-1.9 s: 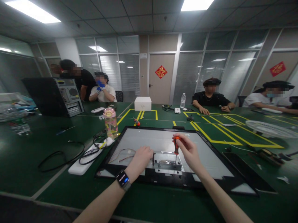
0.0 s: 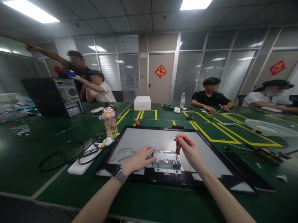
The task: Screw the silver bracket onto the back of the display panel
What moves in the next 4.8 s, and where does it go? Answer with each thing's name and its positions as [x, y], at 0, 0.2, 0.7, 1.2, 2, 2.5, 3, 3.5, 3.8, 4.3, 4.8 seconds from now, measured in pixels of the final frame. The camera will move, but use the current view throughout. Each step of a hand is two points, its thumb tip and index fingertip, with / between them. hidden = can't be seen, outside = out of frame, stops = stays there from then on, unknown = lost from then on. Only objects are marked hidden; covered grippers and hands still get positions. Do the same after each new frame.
right hand: [178, 138]/[176, 137] [182, 136]/[176, 134] [179, 138]/[174, 136] [178, 141]/[175, 139] [179, 140]/[173, 136] [176, 142]/[172, 137] [177, 144]/[175, 137] [177, 143]/[177, 137] [179, 143]/[177, 138] [179, 143]/[176, 135] [178, 146]/[176, 136]

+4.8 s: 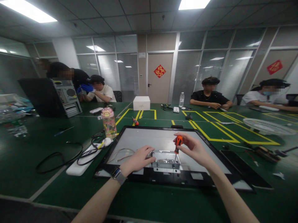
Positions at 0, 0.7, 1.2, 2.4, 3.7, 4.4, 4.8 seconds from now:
right hand: [177, 146]/[175, 136] [177, 146]/[175, 137] [179, 141]/[176, 136] [179, 140]/[175, 134] [180, 141]/[174, 134] [183, 140]/[175, 132] [178, 141]/[174, 134]

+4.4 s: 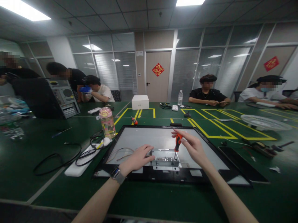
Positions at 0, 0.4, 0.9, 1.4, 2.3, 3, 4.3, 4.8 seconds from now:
right hand: [181, 138]/[174, 130] [176, 140]/[172, 132] [175, 141]/[172, 133] [177, 140]/[173, 134] [179, 137]/[173, 131] [176, 139]/[173, 134] [180, 138]/[173, 133] [181, 134]/[181, 126]

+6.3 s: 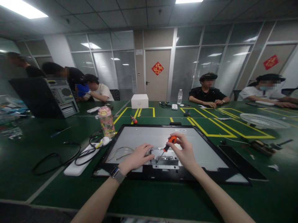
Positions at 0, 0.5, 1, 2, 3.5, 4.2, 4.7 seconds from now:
right hand: [169, 142]/[171, 136] [168, 148]/[166, 147] [167, 145]/[164, 138] [169, 141]/[167, 136] [165, 147]/[164, 139] stops

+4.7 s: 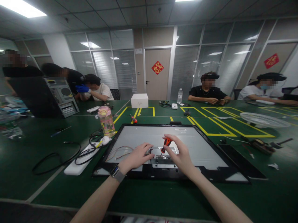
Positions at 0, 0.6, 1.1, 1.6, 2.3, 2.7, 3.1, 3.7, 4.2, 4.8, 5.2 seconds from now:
right hand: [166, 146]/[165, 137] [168, 143]/[168, 135] [168, 142]/[168, 134] [168, 143]/[166, 136] [170, 140]/[167, 132] [170, 141]/[167, 133] [170, 142]/[166, 134] [170, 141]/[166, 134] [170, 141]/[167, 136] [168, 144]/[165, 131] [167, 144]/[166, 131]

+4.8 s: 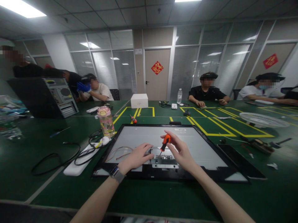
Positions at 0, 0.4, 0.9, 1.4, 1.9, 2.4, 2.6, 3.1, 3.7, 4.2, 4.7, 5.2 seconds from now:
orange and black screwdriver: [164, 146] [164, 146] [165, 146] [165, 146] [165, 145] [165, 145] [165, 145] [165, 145] [166, 145] [165, 145] [169, 141] [175, 141]
left hand: [155, 155]/[155, 147] [154, 155]/[155, 147] [155, 155]/[155, 147] [154, 155]/[155, 147] [149, 153]/[154, 149] [149, 152]/[154, 144] [144, 144]/[146, 138] [140, 141]/[145, 139] [149, 150]/[154, 146] [149, 152]/[155, 148] stops
right hand: [168, 144]/[164, 131] [167, 144]/[165, 131] [167, 145]/[165, 131] [167, 145]/[165, 132] [166, 145]/[165, 133] [167, 146]/[165, 132] [167, 146]/[165, 132] [167, 145]/[165, 132] [166, 145]/[166, 131] [166, 144]/[165, 133] [171, 139]/[172, 128] [173, 138]/[173, 129]

